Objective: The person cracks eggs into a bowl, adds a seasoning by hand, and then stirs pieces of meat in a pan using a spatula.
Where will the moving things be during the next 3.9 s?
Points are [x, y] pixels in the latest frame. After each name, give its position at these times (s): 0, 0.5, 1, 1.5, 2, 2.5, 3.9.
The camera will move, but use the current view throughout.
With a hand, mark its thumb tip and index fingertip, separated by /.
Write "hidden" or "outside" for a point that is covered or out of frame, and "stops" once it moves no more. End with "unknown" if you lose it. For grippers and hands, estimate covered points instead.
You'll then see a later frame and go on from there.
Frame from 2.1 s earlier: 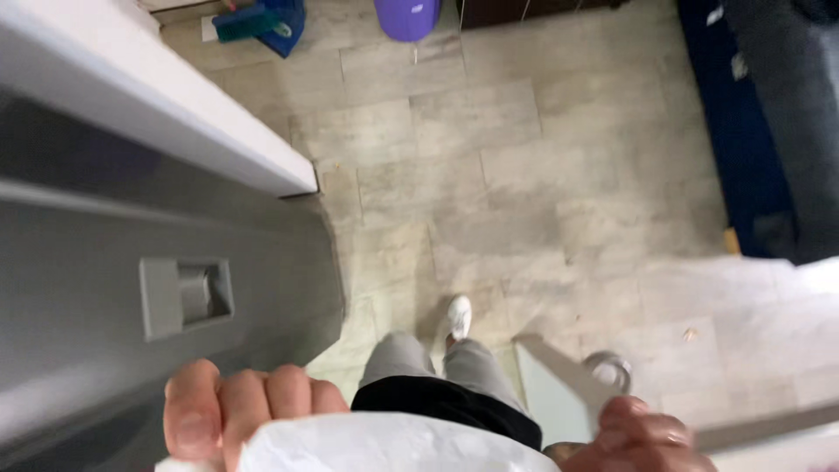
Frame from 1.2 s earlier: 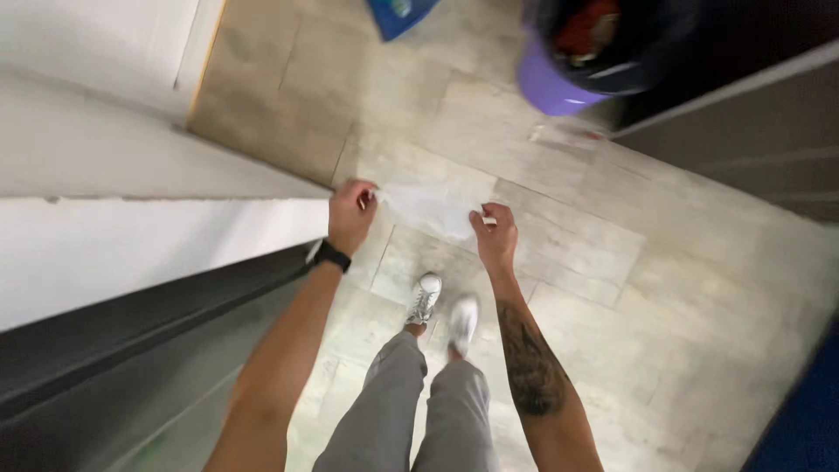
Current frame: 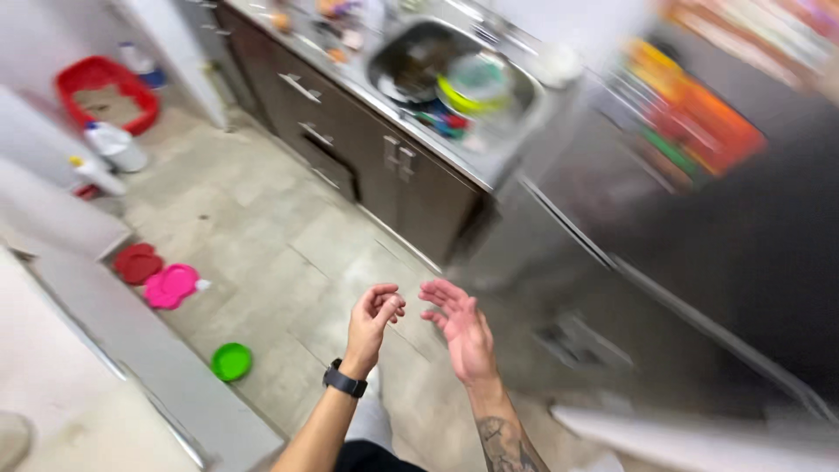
left hand: [399, 300]/[398, 288] [339, 147]/[344, 147] [407, 37]/[409, 38] [453, 42]/[458, 47] [448, 35]/[465, 45] [443, 39]/[460, 47] [454, 36]/[468, 45]
right hand: [480, 301]/[441, 280] [451, 120]/[447, 113] [544, 74]/[554, 76] [535, 52]/[538, 68] [463, 55]/[464, 64] [454, 74]/[458, 83] [459, 17]/[467, 17]

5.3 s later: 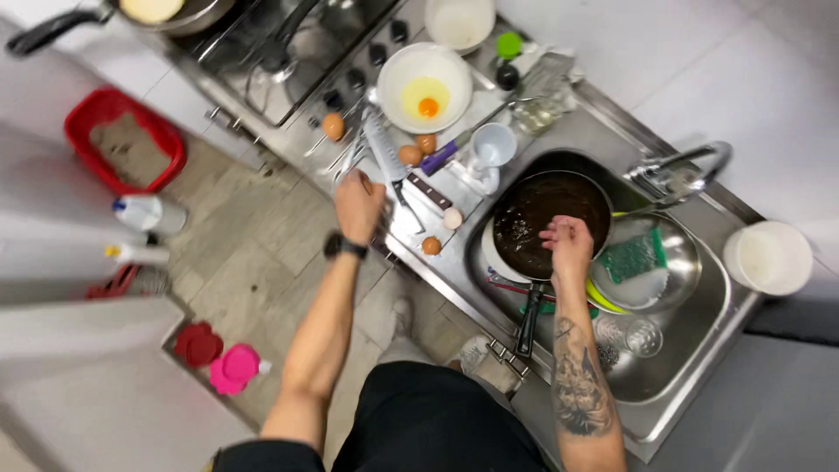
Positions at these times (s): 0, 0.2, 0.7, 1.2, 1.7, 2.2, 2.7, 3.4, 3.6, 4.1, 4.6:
brown egg: hidden hidden [632, 213] [629, 211] [626, 210] [615, 216] [626, 218] [659, 246] [659, 230] [641, 206] [625, 215]
brown egg: [410, 155] [410, 155] [410, 155] [410, 155] [410, 155] [410, 155] [428, 171] [521, 190] [546, 195] [604, 207] [604, 233]
brown egg: [426, 143] [426, 143] [426, 143] [426, 143] [426, 143] [426, 143] [426, 143] [426, 143] [426, 143] [426, 143] [505, 172]
left hand: [375, 186]/[366, 183] [564, 210]/[567, 219] [644, 215]/[647, 214] [645, 222]/[649, 207] [628, 215]/[629, 195] [431, 172]/[428, 166] [441, 177]/[428, 160] [640, 191]/[635, 200] [620, 185]/[619, 192] [579, 206]/[577, 196] [433, 142]/[414, 147]
right hand: [563, 223]/[555, 219] [572, 231]/[574, 214] [629, 206]/[607, 205] [628, 198]/[622, 192] [633, 200]/[625, 197] [618, 194]/[629, 200] [627, 202]/[635, 205] [647, 219]/[649, 227] [647, 208]/[648, 217] [655, 195]/[626, 194] [632, 203]/[620, 207]

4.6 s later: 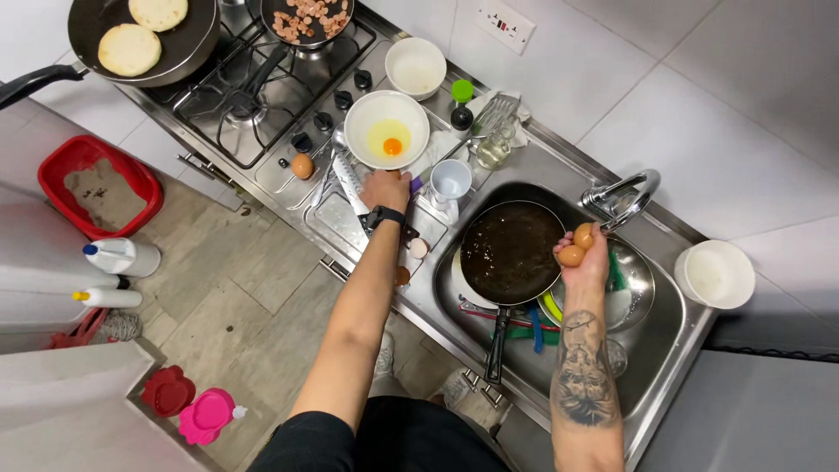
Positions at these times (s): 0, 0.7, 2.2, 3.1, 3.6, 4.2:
brown egg: [583, 236] [597, 252] [593, 238] [586, 227] [580, 232] [607, 244]
brown egg: [570, 254] [588, 270] [583, 257] [578, 245] [579, 254] [598, 263]
brown egg: [474, 199] [575, 233] [567, 274] [564, 260] [574, 274] [590, 283]
brown egg: [303, 167] [303, 167] hidden [300, 158] [438, 202] [582, 224]
left hand: [406, 175]/[388, 179] [585, 219]/[584, 219] [384, 70]/[385, 74] [333, 175]/[325, 176] [445, 204]/[438, 191] [593, 228]/[599, 220]
right hand: [593, 226]/[583, 229] [606, 243]/[598, 243] [606, 239]/[590, 229] [597, 229]/[594, 230] [591, 233]/[593, 234] [614, 243]/[617, 242]

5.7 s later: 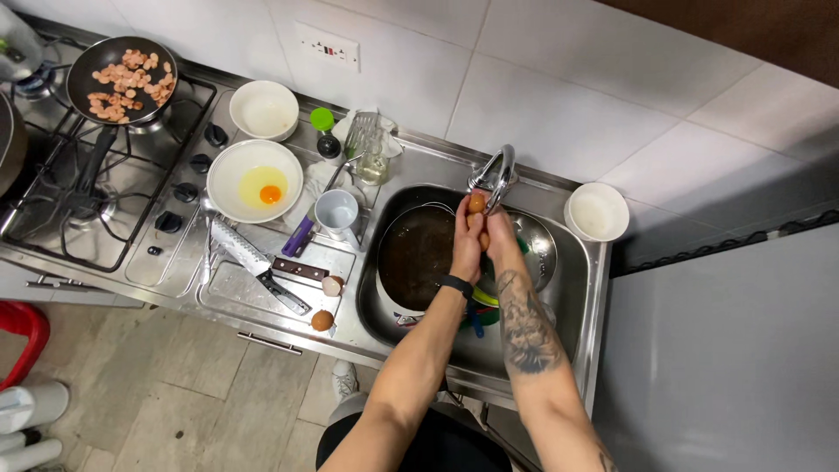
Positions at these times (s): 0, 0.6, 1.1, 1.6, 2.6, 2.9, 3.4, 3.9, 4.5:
brown egg: [477, 202] [468, 194] [478, 206] [455, 213] [391, 264] [319, 253] [243, 255] [232, 252] [217, 249]
brown egg: hidden hidden [488, 222] [466, 229] [399, 289] [339, 265] [291, 263] [241, 262] [246, 280]
brown egg: [484, 241] [482, 221] [489, 239] [469, 246] [389, 329] [357, 313] [368, 284] [381, 292] [379, 317]
brown egg: hidden hidden hidden [478, 219] [360, 266] [315, 284] hidden hidden hidden
left hand: [482, 211]/[469, 193] [480, 189]/[463, 178] [480, 207]/[475, 200] [452, 214]/[448, 207] [386, 271]/[380, 254] [305, 256]/[306, 251] [237, 267]/[226, 245] [223, 269]/[236, 257] [226, 287]/[236, 269]
right hand: [498, 192]/[504, 186] [501, 177]/[503, 170] [511, 208]/[510, 199] [509, 198]/[513, 182] [370, 310]/[389, 280] [345, 298]/[349, 268] [361, 268]/[364, 265] [372, 293]/[382, 281] [370, 320]/[388, 318]

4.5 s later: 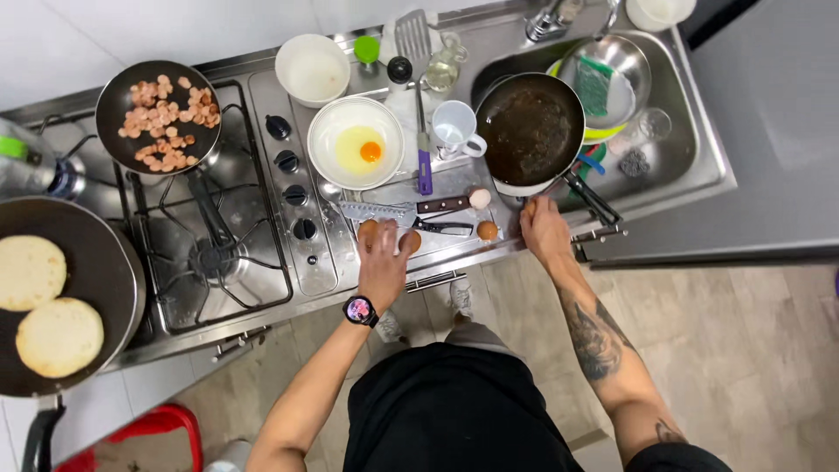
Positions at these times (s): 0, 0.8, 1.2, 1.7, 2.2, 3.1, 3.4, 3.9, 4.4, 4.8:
brown egg: [410, 241] [405, 237] [402, 235] [402, 235] [402, 235] [402, 235] [402, 235] [402, 235] [402, 235] [458, 207]
brown egg: [530, 207] [458, 176] [411, 157] [360, 134] [363, 128] hidden hidden [376, 133] [419, 203] [448, 251]
left hand: [404, 255]/[409, 232] [421, 253]/[422, 227] [402, 176]/[392, 148] [362, 143]/[357, 120] [363, 135]/[355, 117] [347, 148]/[346, 139] [342, 124]/[341, 123] [351, 165]/[348, 160] [401, 264]/[401, 254] [387, 253]/[376, 243]
right hand: [524, 214]/[536, 204] [526, 217]/[533, 212] [421, 147]/[411, 138] [364, 145]/[358, 118] [363, 138]/[360, 117] [370, 125]/[354, 122] [371, 81]/[355, 74] [378, 143]/[378, 122] [419, 251]/[427, 225] [457, 215]/[462, 208]

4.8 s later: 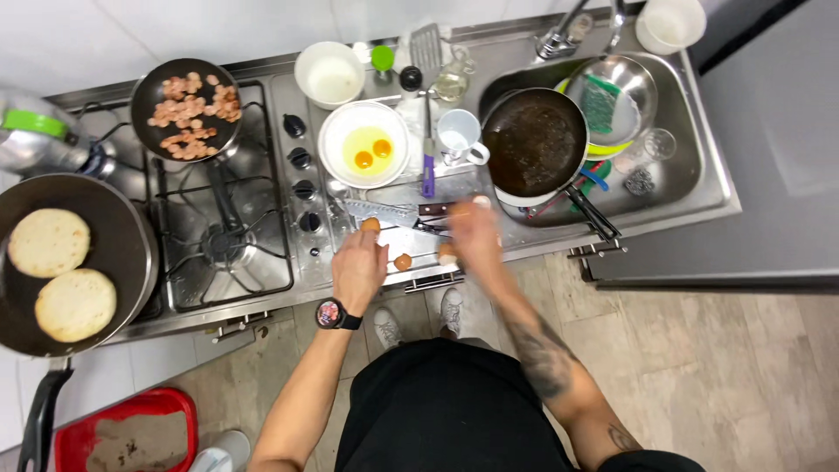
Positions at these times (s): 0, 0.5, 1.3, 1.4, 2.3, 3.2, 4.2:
brown egg: [459, 212] [425, 187] [358, 137] [358, 136] hidden [409, 175] [411, 216]
brown egg: [366, 257] [366, 257] [366, 257] [366, 257] [366, 257] [366, 257] [540, 225]
left hand: [386, 250]/[376, 241] [408, 222]/[396, 212] [366, 146]/[361, 121] [365, 145]/[361, 122] [359, 144]/[359, 142] [386, 207]/[378, 189] [457, 265]/[443, 239]
right hand: [457, 220]/[463, 214] [530, 221]/[542, 215] [360, 138]/[361, 127] [361, 148]/[359, 125] [386, 128]/[377, 125] [397, 179]/[411, 167] [526, 224]/[543, 209]

